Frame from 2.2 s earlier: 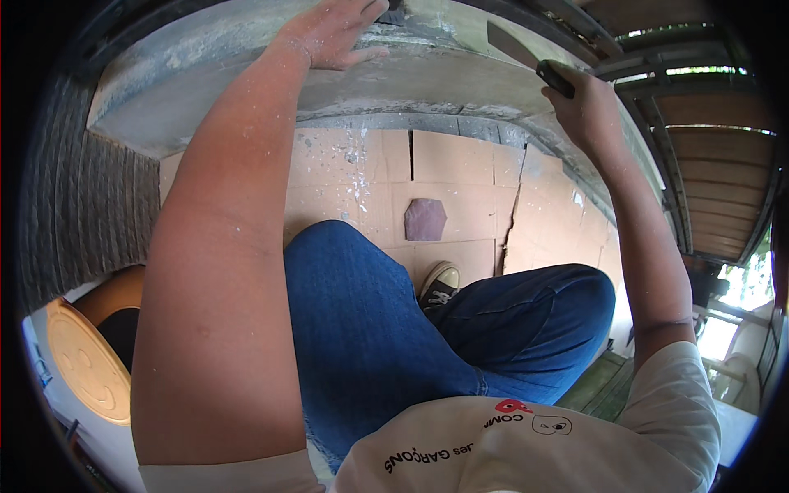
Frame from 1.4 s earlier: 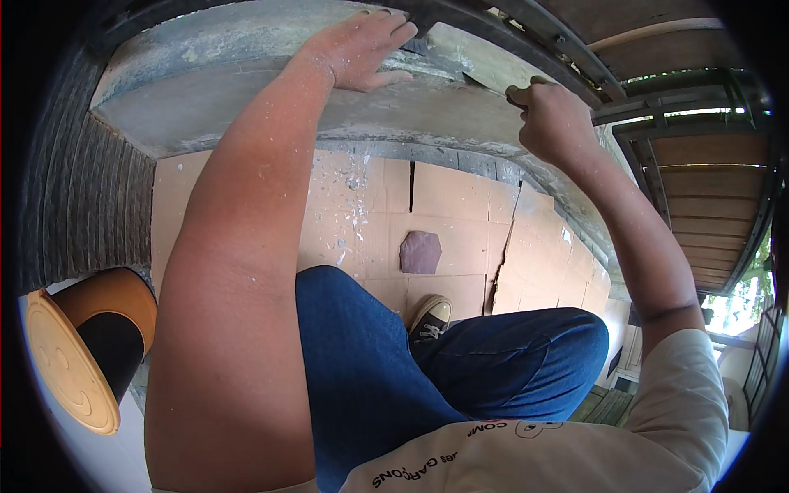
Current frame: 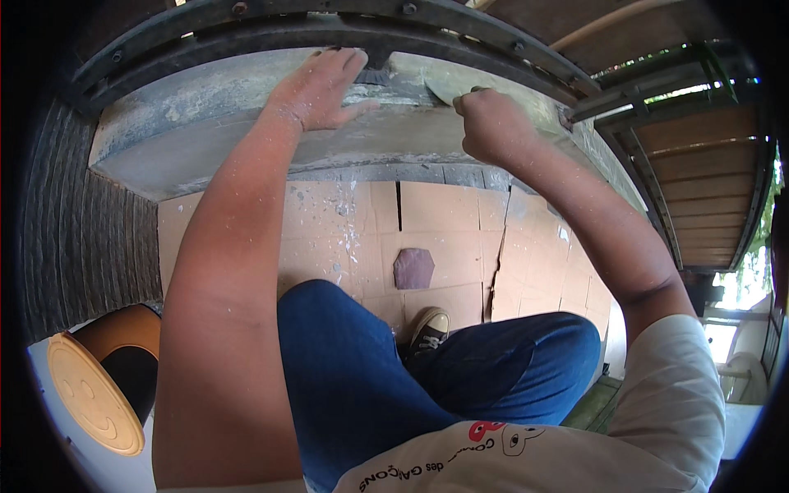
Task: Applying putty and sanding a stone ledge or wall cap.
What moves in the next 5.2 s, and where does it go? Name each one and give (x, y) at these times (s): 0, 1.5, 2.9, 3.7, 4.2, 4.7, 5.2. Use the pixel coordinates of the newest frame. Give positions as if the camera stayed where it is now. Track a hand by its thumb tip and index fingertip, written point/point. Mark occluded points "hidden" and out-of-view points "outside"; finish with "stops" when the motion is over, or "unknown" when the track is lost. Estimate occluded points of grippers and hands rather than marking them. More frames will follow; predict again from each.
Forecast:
metal putty knife with dark handle: (451, 102) (460, 73) (504, 102) (511, 86) (495, 85) (550, 122) (553, 133)
left hand: (373, 99)/(361, 51) (354, 94)/(337, 55) (353, 109)/(336, 70) (348, 103)/(333, 63) (344, 101)/(330, 65) (336, 106)/(325, 66) (338, 107)/(324, 66)
right hand: (478, 118)/(473, 112) (476, 78)/(478, 79) (512, 120)/(508, 119) (513, 98)/(515, 100) (484, 107)/(479, 104) (549, 132)/(549, 131) (547, 139)/(543, 155)

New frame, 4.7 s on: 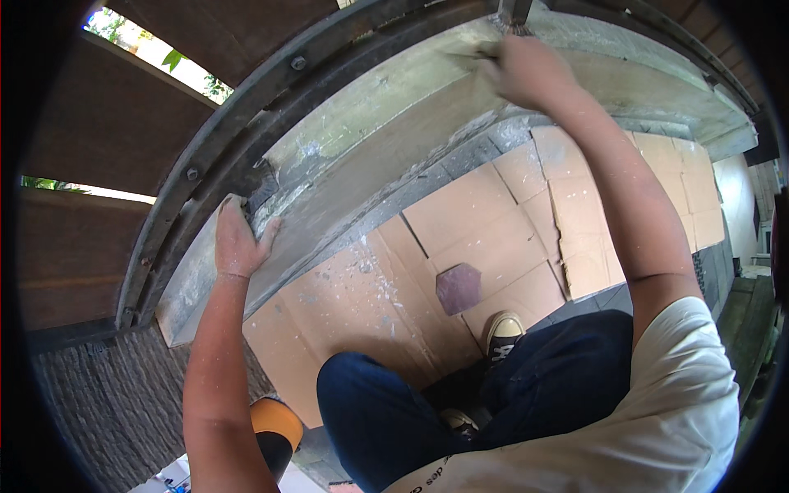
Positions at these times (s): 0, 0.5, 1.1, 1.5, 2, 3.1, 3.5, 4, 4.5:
metal putty knife with dark handle: (481, 54) (509, 55) (490, 70) (497, 62) (486, 58) (499, 71) (375, 135) (391, 134) (421, 116)
left hand: (277, 219)/(245, 199) (279, 218)/(246, 198) (277, 220)/(245, 200) (277, 216)/(247, 198) (279, 217)/(248, 199) (282, 213)/(247, 191) (285, 216)/(250, 194) (292, 216)/(259, 196) (294, 215)/(260, 193)
right hand: (487, 69)/(493, 64) (504, 70)/(521, 87) (484, 84)/(507, 94) (493, 74)/(508, 87) (468, 73)/(486, 85) (474, 94)/(490, 110) (393, 140)/(419, 152) (406, 141)/(435, 152) (434, 119)/(454, 134)

